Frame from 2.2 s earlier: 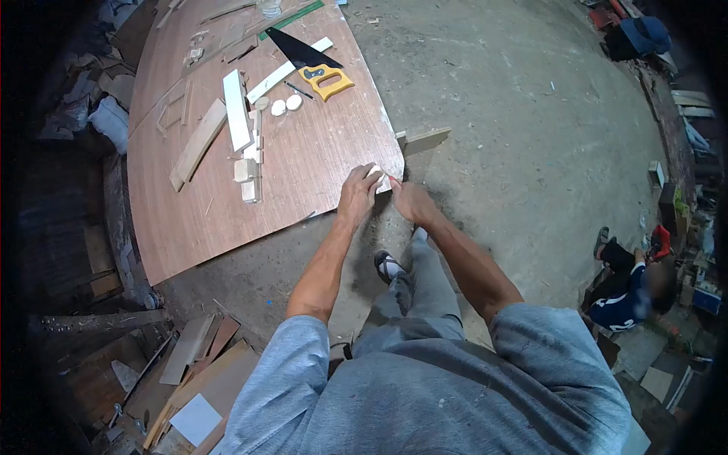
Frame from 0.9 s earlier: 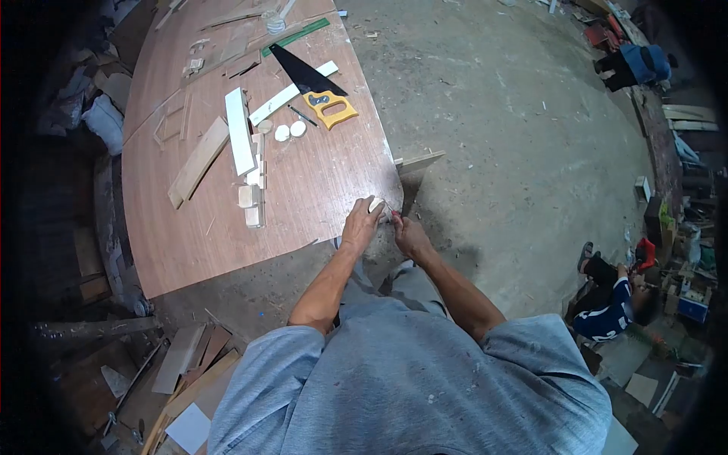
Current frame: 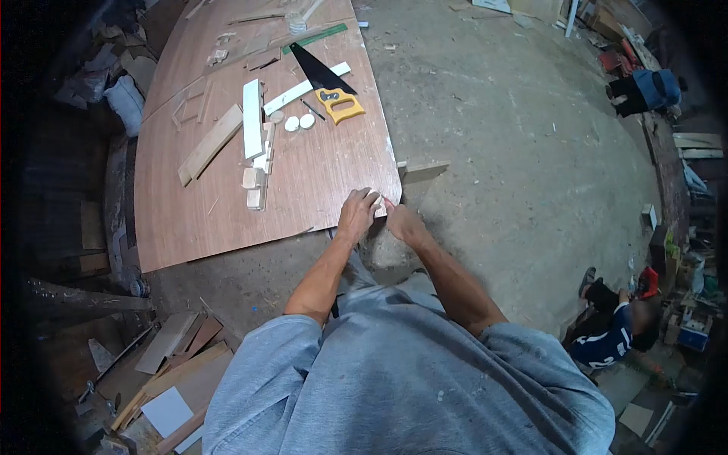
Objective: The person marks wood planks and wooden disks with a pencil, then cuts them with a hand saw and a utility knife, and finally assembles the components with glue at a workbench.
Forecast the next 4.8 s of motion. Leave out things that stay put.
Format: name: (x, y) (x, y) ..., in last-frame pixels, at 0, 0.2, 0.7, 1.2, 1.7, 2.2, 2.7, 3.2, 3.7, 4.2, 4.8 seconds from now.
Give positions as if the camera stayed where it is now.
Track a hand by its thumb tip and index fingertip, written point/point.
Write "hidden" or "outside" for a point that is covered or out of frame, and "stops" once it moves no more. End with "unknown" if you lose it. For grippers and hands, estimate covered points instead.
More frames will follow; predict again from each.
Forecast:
right hand: (388, 202)/(394, 214) (387, 204)/(393, 214) (392, 207)/(394, 222) (390, 208)/(391, 223) (388, 207)/(389, 219) (391, 214)/(390, 228) (390, 216)/(392, 229) (388, 213)/(392, 228) (392, 216)/(394, 229) (391, 214)/(393, 232) (398, 213)/(397, 230)

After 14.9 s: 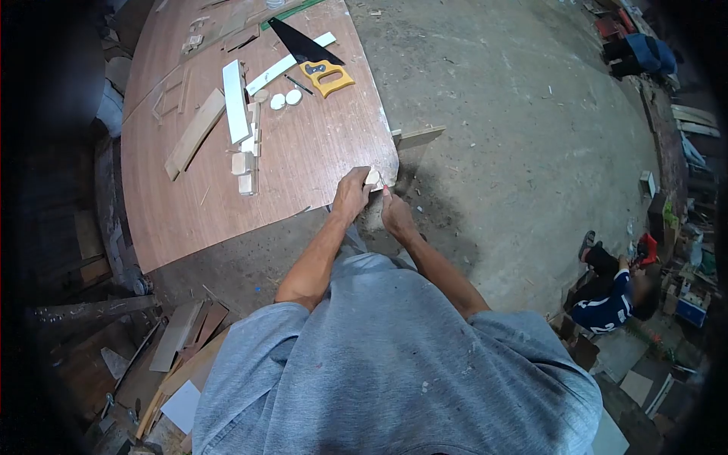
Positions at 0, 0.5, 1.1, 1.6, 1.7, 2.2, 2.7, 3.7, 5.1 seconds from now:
red utility knife: (386, 189) (389, 191) (389, 188) (388, 189) (386, 189) (393, 189) (387, 188) (387, 191) (401, 173)
left hand: (372, 187)/(369, 171) (376, 185)/(365, 171) (375, 186)/(369, 169) (373, 187)/(369, 168) (372, 186)/(369, 168) (374, 183)/(365, 163) (374, 186)/(370, 167) (371, 188)/(371, 169) (370, 179)/(361, 158)
right hand: (385, 191)/(387, 205) (393, 189)/(389, 206) (391, 191)/(391, 205) (388, 189)/(387, 202) (385, 190)/(388, 202) (396, 189)/(394, 204) (387, 190)/(386, 201) (387, 190)/(384, 204) (403, 177)/(399, 199)

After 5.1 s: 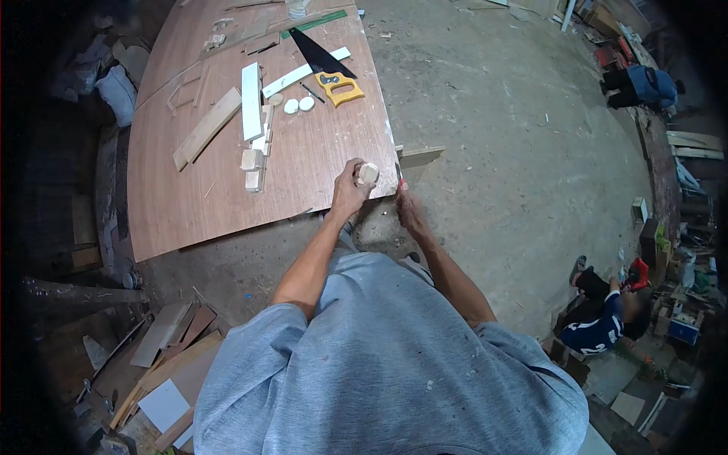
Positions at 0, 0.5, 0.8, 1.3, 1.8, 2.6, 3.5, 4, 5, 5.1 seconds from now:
red utility knife: (402, 182) (398, 170) (395, 186) (386, 197) (390, 199) (389, 197) (381, 191) (383, 199) stops
left hand: (373, 184)/(366, 164) (371, 181)/(365, 157) (371, 190)/(367, 171) (368, 192)/(368, 172) (370, 191)/(366, 172) (376, 191)/(367, 174) (370, 189)/(365, 172) (372, 188)/(361, 178) (374, 189)/(367, 172) (373, 190)/(364, 173)
right hand: (404, 185)/(398, 206) (402, 173)/(393, 190) (397, 187)/(393, 208) (385, 195)/(383, 207) (391, 200)/(391, 216) (390, 195)/(388, 209) (381, 195)/(382, 210) (385, 199)/(384, 211) (385, 199)/(387, 214) (386, 200)/(387, 217)

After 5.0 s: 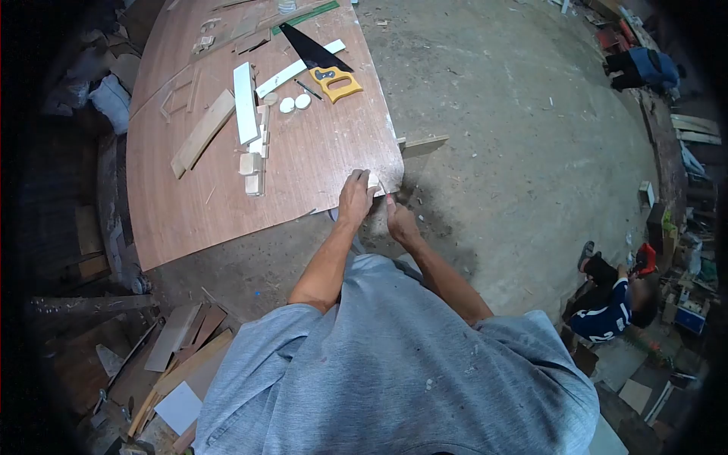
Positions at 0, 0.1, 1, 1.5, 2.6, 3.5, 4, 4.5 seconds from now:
left hand: (378, 187)/(370, 170) (377, 188)/(366, 171) (375, 190)/(376, 173) (376, 188)/(369, 168) (375, 183)/(366, 173) (341, 163)/(336, 159) (365, 182)/(361, 168) (368, 187)/(362, 163)
right hand: (390, 196)/(392, 211) (391, 198)/(392, 214) (387, 193)/(391, 206) (397, 196)/(395, 212) (388, 193)/(391, 207) (394, 192)/(393, 212) (376, 190)/(378, 204) (395, 193)/(392, 218)

